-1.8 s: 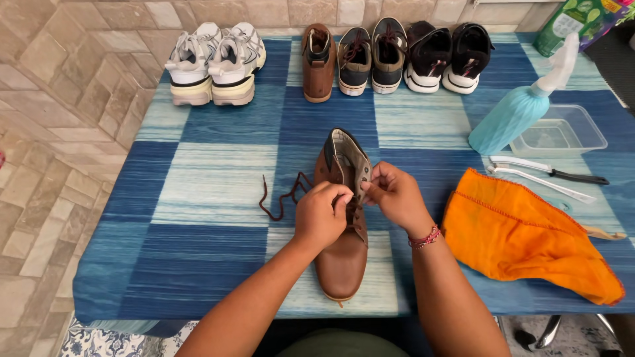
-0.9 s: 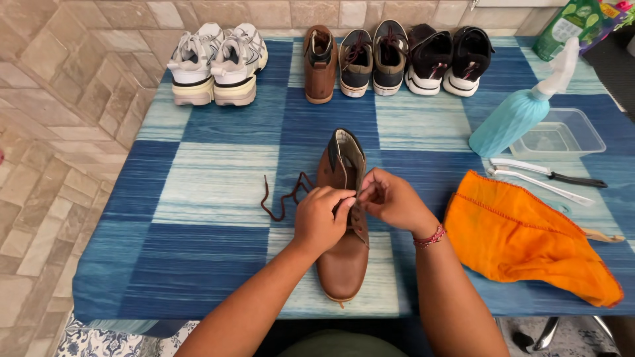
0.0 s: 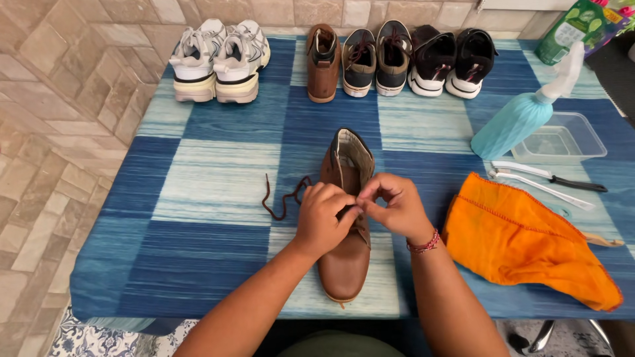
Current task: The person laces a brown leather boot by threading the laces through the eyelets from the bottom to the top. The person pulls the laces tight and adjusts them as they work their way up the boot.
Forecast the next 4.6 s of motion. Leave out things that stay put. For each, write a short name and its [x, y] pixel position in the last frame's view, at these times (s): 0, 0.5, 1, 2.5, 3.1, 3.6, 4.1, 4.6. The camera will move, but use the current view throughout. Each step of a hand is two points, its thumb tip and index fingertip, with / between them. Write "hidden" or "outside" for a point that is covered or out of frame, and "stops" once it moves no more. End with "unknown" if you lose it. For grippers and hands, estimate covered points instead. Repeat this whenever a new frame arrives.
left hand: [361, 206]/[357, 204] [361, 203]/[356, 191] [355, 200]/[351, 198] [349, 201]/[351, 202] [357, 207]/[355, 203] [352, 201]/[350, 200] [343, 205]/[335, 198] [330, 189]/[327, 190]
right hand: [358, 204]/[361, 198] [356, 202]/[357, 200] [358, 200]/[357, 192] [355, 207]/[352, 189] [351, 209]/[352, 205] [349, 205]/[347, 201] [363, 192]/[367, 191] [369, 193]/[373, 193]

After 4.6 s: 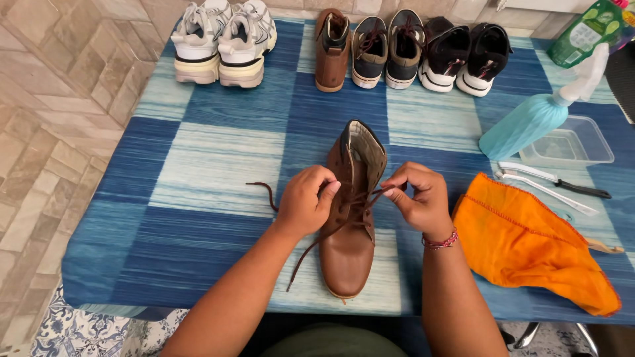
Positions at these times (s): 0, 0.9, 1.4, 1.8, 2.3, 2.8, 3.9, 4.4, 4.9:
dark brown shoelace: [359, 208] [375, 207] [386, 205] [386, 196] [398, 194] [387, 206] [345, 192] [342, 189] [324, 182]
left hand: [339, 182]/[335, 183] [375, 205]/[373, 191] [366, 200]/[365, 194] [349, 193]/[357, 190] [342, 187]/[348, 178] [339, 185]/[339, 177] [339, 185]/[339, 175] [335, 179]/[334, 176] [309, 163]/[307, 163]
right hand: [379, 188]/[384, 189] [373, 195]/[379, 191] [423, 175]/[425, 176] [500, 168]/[501, 174] outside [603, 186]/[601, 175] [350, 189]/[351, 188] [349, 188]/[347, 183] [333, 192]/[332, 180]

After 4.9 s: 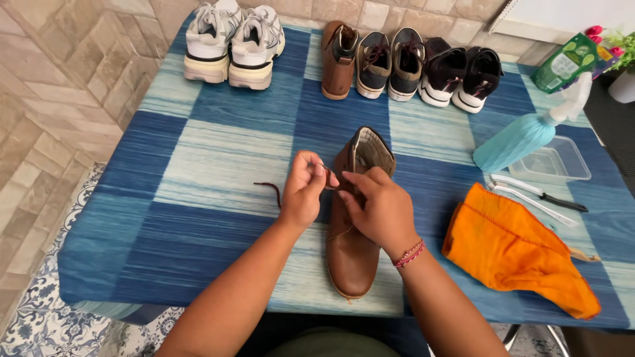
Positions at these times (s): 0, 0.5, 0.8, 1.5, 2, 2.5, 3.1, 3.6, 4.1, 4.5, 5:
dark brown shoelace: [335, 183] [346, 179] [336, 176] [339, 181] [338, 179] [337, 179] [328, 176] [324, 181] [326, 190] [330, 195] [327, 206]
left hand: [321, 164]/[319, 164] [358, 196]/[350, 188] [341, 172]/[344, 171] [351, 179]/[354, 179] [357, 192]/[349, 156] [347, 177]/[347, 178] [333, 170]/[337, 173] [313, 159]/[315, 161] [332, 208]/[324, 198] [325, 192]/[332, 153] [324, 164]/[323, 166]
right hand: [345, 193]/[345, 182] [349, 182]/[348, 178] [346, 192]/[343, 176] [347, 189]/[348, 168] [348, 184]/[346, 181] [362, 181]/[343, 171] [387, 181]/[361, 171] [388, 183]/[364, 173] [386, 190]/[373, 180] [318, 247]/[318, 226] [344, 220]/[345, 219]

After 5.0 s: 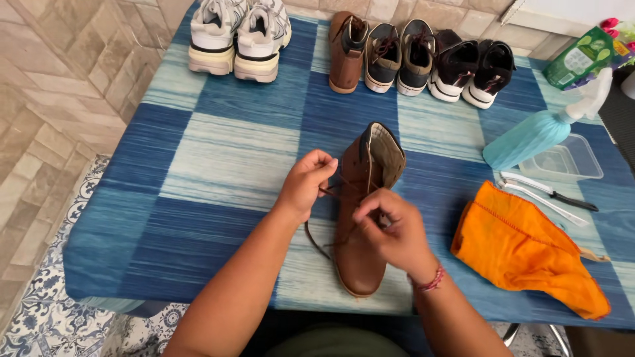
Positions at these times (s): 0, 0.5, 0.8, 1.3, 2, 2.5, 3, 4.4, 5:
dark brown shoelace: [337, 203] [360, 187] [374, 193] [378, 188] [388, 199] [388, 200] [385, 198] [391, 194] [390, 200]
left hand: [334, 160]/[333, 162] [339, 167]/[322, 169] [372, 191]/[366, 176] [372, 191]/[370, 186] [381, 195]/[379, 193] [381, 196]/[384, 194] [386, 192]/[386, 192] [395, 199]/[391, 185] [391, 199]/[388, 197]
right hand: [356, 219]/[357, 218] [417, 172]/[418, 166] [381, 189]/[381, 185] [387, 179]/[390, 179] [392, 178]/[389, 182] [395, 180]/[409, 169] [393, 181]/[399, 176] [397, 191]/[407, 185] [392, 201]/[402, 196]

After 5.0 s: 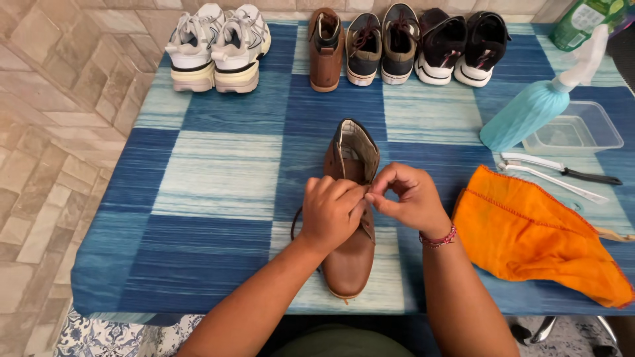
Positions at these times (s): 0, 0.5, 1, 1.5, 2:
right hand: [368, 198]/[377, 191] [365, 186]/[364, 185] [365, 188]/[365, 188] [362, 198]/[360, 182] [362, 194]/[361, 189]

